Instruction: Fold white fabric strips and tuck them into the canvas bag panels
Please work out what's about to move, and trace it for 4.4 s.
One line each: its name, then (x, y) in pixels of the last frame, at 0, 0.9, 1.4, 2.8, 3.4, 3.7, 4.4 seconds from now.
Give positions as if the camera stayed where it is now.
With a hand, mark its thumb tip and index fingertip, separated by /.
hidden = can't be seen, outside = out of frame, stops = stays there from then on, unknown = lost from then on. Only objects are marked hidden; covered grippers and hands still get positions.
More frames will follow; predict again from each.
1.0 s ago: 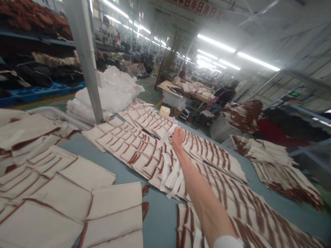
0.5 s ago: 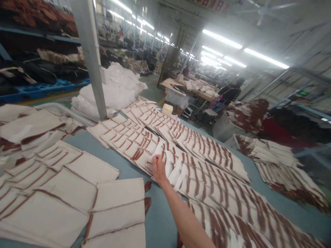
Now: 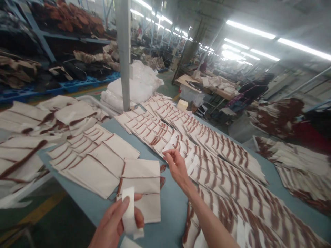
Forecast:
bundle of white fabric strips: (129, 210) outside outside outside (108, 245) (101, 236) (105, 211)
left hand: (129, 198)/(140, 202) (88, 219)/(115, 195) (84, 226)/(116, 198) outside/(125, 218) outside/(127, 212) (103, 226)/(119, 198) (109, 223)/(119, 200)
right hand: (166, 154)/(164, 154) outside outside outside (129, 244)/outside outside (142, 246)/(150, 247)

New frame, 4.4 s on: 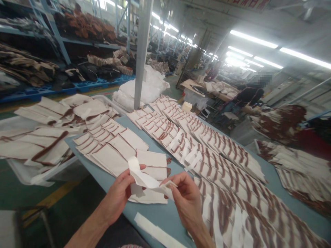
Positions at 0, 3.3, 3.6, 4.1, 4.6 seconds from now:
bundle of white fabric strips: (136, 172) (134, 178) (138, 180) (130, 184) (130, 202)
white fabric strip: (156, 185) (167, 135) stops
left hand: (141, 177)/(143, 168) (137, 173)/(139, 173) (136, 171)/(141, 164) (136, 185)/(135, 173) (132, 187)/(134, 181)
right hand: (168, 184)/(171, 190) (168, 142)/(168, 143) (152, 190)/(154, 184) (131, 199)/(139, 187) (133, 214)/(132, 205)

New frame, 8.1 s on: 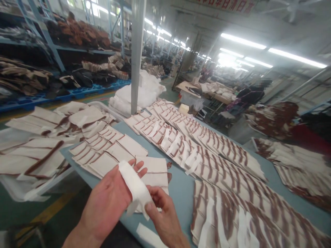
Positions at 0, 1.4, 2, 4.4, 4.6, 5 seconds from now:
bundle of white fabric strips: (134, 185) (131, 202) (145, 197) hidden hidden hidden
white fabric strip: hidden hidden (164, 173) (159, 136) (159, 136) (158, 139)
left hand: (121, 165)/(134, 159) (130, 187)/(137, 188) (148, 196)/(152, 206) unknown
right hand: (145, 201)/(143, 199) (146, 241)/(139, 247) (180, 160)/(176, 168) (159, 135)/(157, 137) unknown

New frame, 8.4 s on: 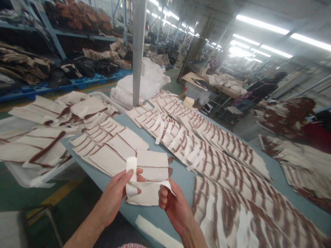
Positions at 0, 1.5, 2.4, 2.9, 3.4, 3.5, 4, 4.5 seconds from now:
bundle of white fabric strips: (132, 179) (127, 176) (122, 187) (118, 185) (110, 185) (111, 186) (117, 182) (117, 185)
left hand: (136, 169)/(141, 172) (123, 174)/(133, 174) (123, 166)/(129, 170) (125, 175)/(127, 176) (112, 169)/(121, 166) (110, 169)/(120, 166) (116, 170)/(126, 170) (115, 169)/(123, 170)

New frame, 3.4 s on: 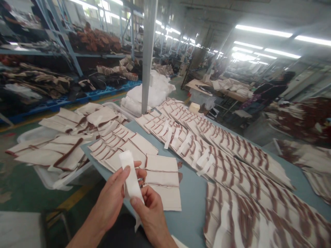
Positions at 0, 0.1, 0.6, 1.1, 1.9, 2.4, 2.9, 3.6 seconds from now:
bundle of white fabric strips: (131, 180) (132, 182) (136, 179) (136, 182) (140, 177) (138, 175) (139, 176) (146, 175)
left hand: (135, 165)/(138, 165) (133, 164)/(138, 165) (136, 167)/(142, 170) (134, 167)/(139, 170) (147, 189)/(143, 164) (144, 182)/(138, 164) (143, 179)/(143, 169) (149, 180)/(154, 183)
right hand: (132, 197)/(138, 201) (134, 195)/(141, 203) (150, 180)/(151, 197) (141, 193)/(143, 203) (156, 179)/(146, 194) (153, 178)/(149, 201) (157, 176)/(158, 193) (163, 166)/(162, 190)

